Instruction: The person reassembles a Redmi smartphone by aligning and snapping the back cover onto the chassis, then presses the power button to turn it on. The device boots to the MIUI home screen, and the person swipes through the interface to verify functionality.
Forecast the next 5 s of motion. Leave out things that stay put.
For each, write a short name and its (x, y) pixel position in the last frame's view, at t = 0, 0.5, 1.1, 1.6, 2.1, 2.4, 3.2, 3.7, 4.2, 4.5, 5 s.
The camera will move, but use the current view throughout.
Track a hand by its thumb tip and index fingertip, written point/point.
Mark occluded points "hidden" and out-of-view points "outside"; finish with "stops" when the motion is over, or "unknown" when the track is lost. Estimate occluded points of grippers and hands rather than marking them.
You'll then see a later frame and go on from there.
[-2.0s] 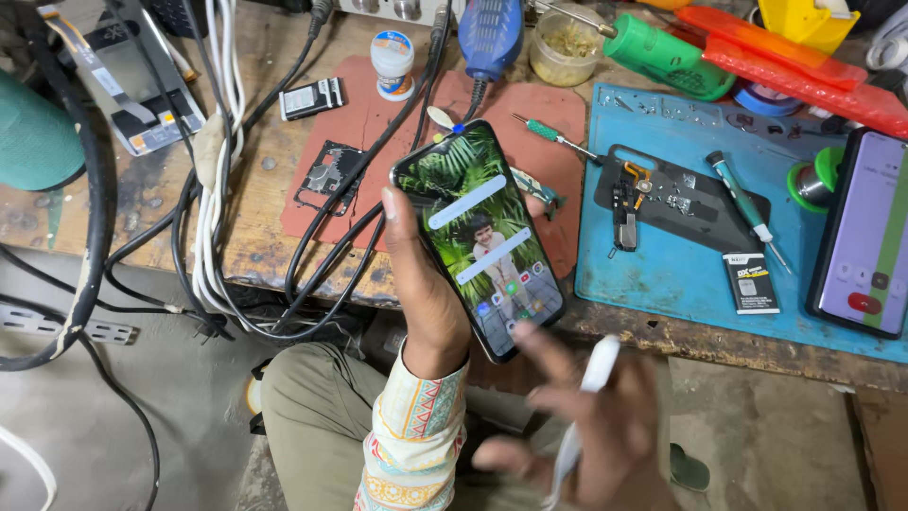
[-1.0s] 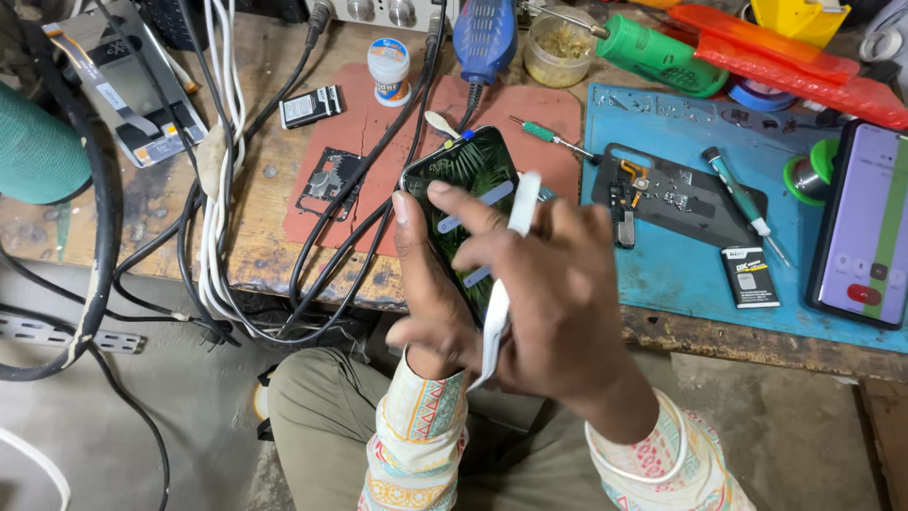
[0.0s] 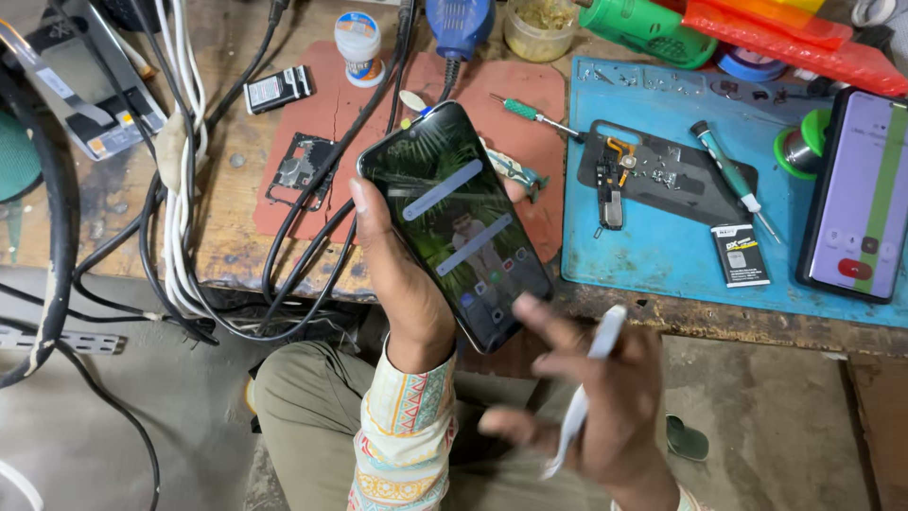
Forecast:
metal tweezers: (583, 390) (539, 403) (605, 181) (661, 323) (668, 332) (641, 344) (602, 373) (629, 349) (614, 350) (630, 343) (622, 344)
left hand: (351, 188)/(459, 152) (353, 186)/(466, 155) (361, 183)/(460, 150) (348, 180)/(470, 154) (353, 180)/(474, 160) (351, 181)/(467, 158) (353, 179)/(467, 156) (350, 184)/(467, 167) (355, 182)/(471, 176) (348, 188)/(457, 156) (349, 181)/(462, 170)
right hand: (481, 418)/(552, 364) (446, 427)/(514, 357) (488, 180)/(573, 149) (620, 411)/(614, 318) (643, 434)/(621, 323) (607, 441)/(603, 338) (567, 451)/(572, 362) (588, 443)/(590, 340) (564, 447)/(573, 337) (593, 447)/(585, 335) (591, 449)/(582, 340)

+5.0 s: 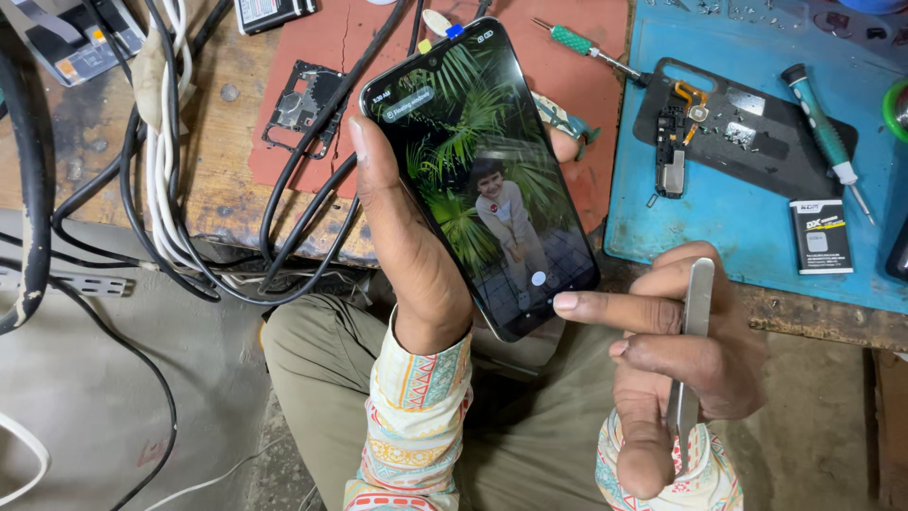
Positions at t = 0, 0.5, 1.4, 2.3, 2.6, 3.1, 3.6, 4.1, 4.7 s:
black Redmi smartphone: (480, 180) (478, 182) (489, 189) (497, 197) (492, 197) (488, 198) (489, 203) (485, 210) (474, 200)
metal tweezers: (690, 362) (691, 379) (690, 373) (693, 346) (698, 372) (791, 363) (659, 209) (631, 200) (611, 184)
left hand: (349, 129)/(500, 117) (349, 133)/(494, 106) (354, 130)/(515, 118) (363, 128)/(531, 121) (360, 132)/(522, 118) (349, 131)/(518, 111) (353, 138)/(495, 92) (342, 143)/(501, 108) (319, 131)/(481, 93)
right hand: (638, 490)/(634, 345) outside/(635, 368) outside/(634, 355) (608, 460)/(650, 309) outside/(644, 355) (875, 493)/(788, 304) (642, 227)/(664, 208) (615, 226)/(632, 195) (609, 235)/(619, 189)

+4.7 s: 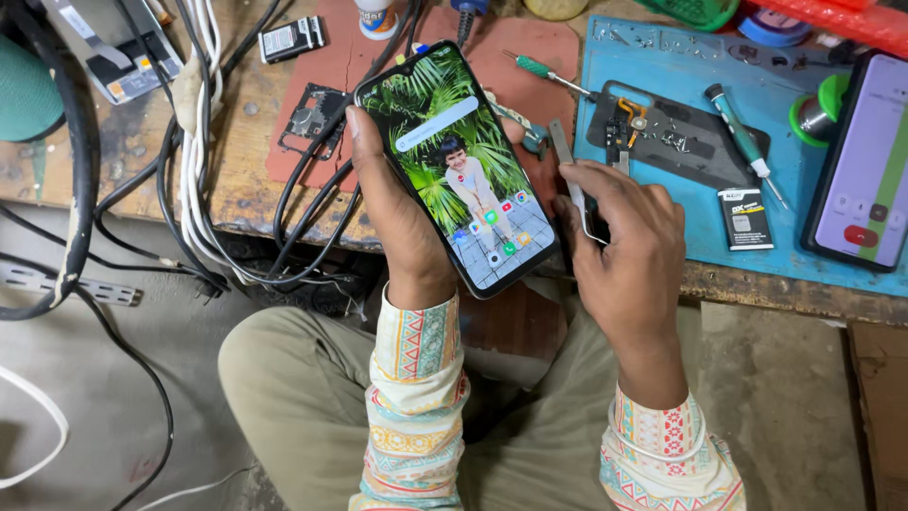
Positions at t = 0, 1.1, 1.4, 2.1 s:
black Redmi smartphone: (457, 170) (475, 182) (470, 184) (457, 170)
metal tweezers: (573, 185) (593, 217) (579, 224) (595, 217)
left hand: (345, 115)/(461, 92) (387, 115)/(465, 93) (390, 115)/(460, 95) (352, 118)/(440, 89)
right hand: (567, 212)/(570, 171) (601, 235)/(616, 227) (603, 241)/(618, 239) (637, 319)/(626, 311)

